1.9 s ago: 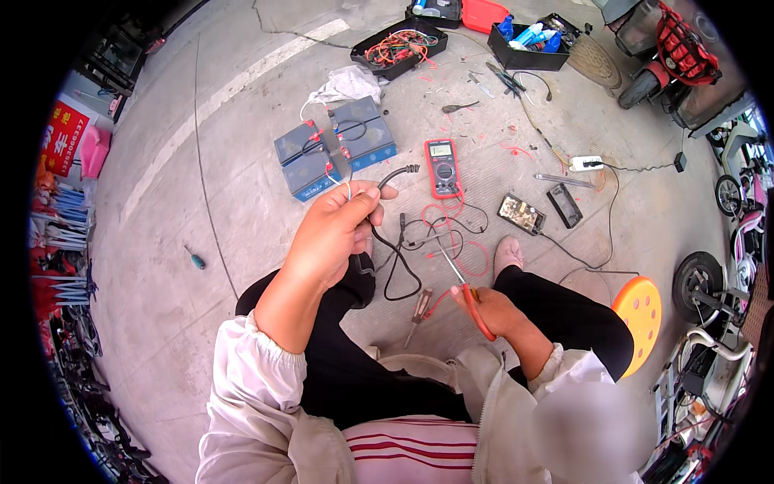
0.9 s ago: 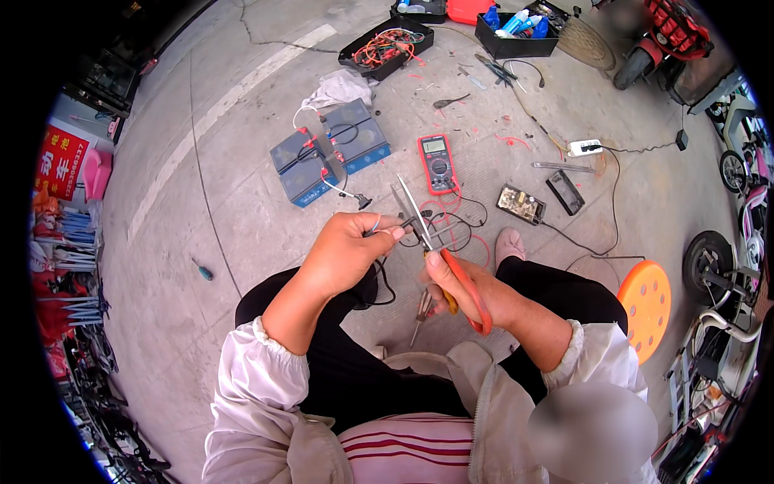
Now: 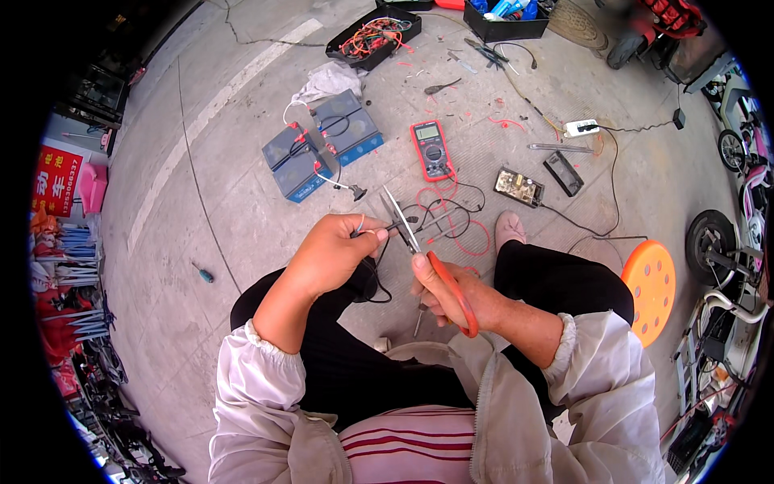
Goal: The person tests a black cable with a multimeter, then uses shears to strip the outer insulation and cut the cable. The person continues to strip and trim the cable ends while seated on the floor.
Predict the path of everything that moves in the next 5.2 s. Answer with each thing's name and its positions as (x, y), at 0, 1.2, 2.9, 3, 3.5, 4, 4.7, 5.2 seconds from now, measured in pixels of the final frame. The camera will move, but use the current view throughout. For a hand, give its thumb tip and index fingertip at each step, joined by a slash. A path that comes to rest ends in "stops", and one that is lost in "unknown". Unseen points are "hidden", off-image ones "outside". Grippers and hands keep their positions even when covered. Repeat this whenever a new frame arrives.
orange-handled shears: (418, 252) (423, 253) (434, 250) (433, 250) (414, 236) (410, 234) (408, 237) (415, 242)
black cable: (377, 269) (373, 277) (378, 258) (380, 255) (373, 246) (380, 239) (368, 266) (378, 261)
left hand: (382, 233)/(388, 236) (378, 244)/(377, 251) (365, 220)/(375, 228) (364, 216)/(375, 224) (375, 223)/(373, 229) (366, 217)/(369, 216) (359, 229)/(361, 233) (367, 220)/(373, 230)
right hand: (418, 252)/(423, 298) (422, 254)/(427, 303) (413, 270)/(433, 278) (410, 273)/(434, 274) (404, 276)/(434, 231) (393, 280)/(439, 236) (393, 286)/(436, 229) (401, 270)/(422, 265)

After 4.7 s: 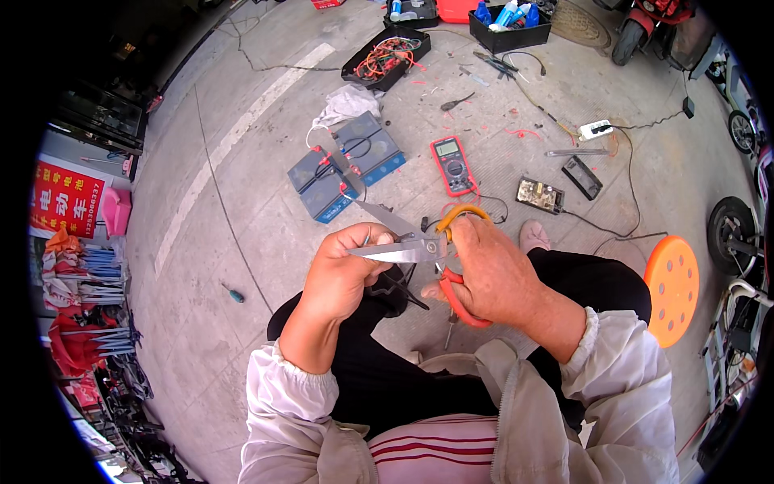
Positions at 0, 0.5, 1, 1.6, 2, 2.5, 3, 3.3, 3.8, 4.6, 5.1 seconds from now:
orange-handled shears: (433, 249) (441, 253) (438, 257) (433, 256) (431, 256) (443, 251) (438, 253) (438, 255) (429, 254) (449, 270) (459, 239)
black cable: (397, 278) (407, 272) (411, 286) (410, 284) (408, 284) (408, 248) (404, 262) (407, 278) (408, 274) (401, 243) (414, 253)
left hand: (387, 243)/(389, 247) (394, 234)/(400, 244) (424, 248)/(407, 253) (425, 243)/(403, 255) (424, 241)/(389, 262) (394, 216)/(397, 215) (400, 225)/(401, 224) (405, 234)/(403, 235) (417, 243)/(399, 254) (371, 211)/(381, 223) (395, 224)/(406, 222)
right hand: (421, 296)/(459, 240) (428, 279)/(448, 275) (429, 273)/(453, 294) (424, 274)/(453, 292) (423, 274)/(450, 293) (436, 265)/(455, 283) (427, 275)/(453, 282) (431, 271)/(455, 287) (421, 280)/(452, 289) (439, 278)/(467, 296) (439, 264)/(453, 263)

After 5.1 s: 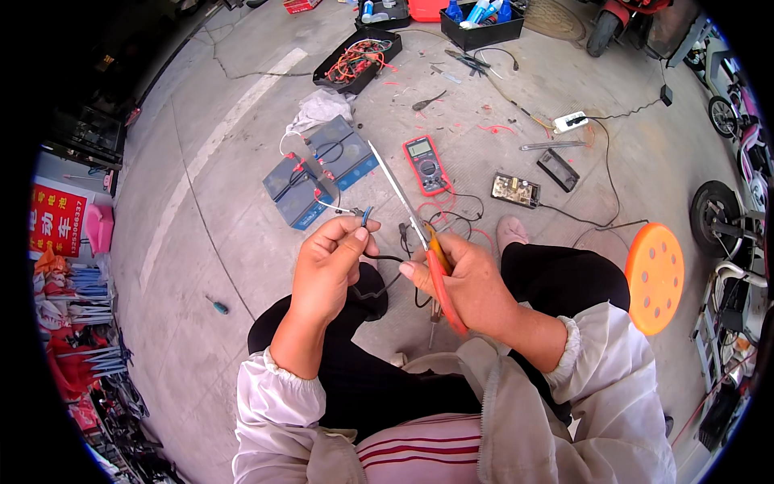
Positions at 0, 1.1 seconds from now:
orange-handled shears: (426, 241) (428, 224)
black cable: (382, 258) (398, 279)
left hand: (361, 230)/(373, 227) (359, 250)/(368, 243)
right hand: (406, 267)/(422, 266) (434, 259)/(453, 248)

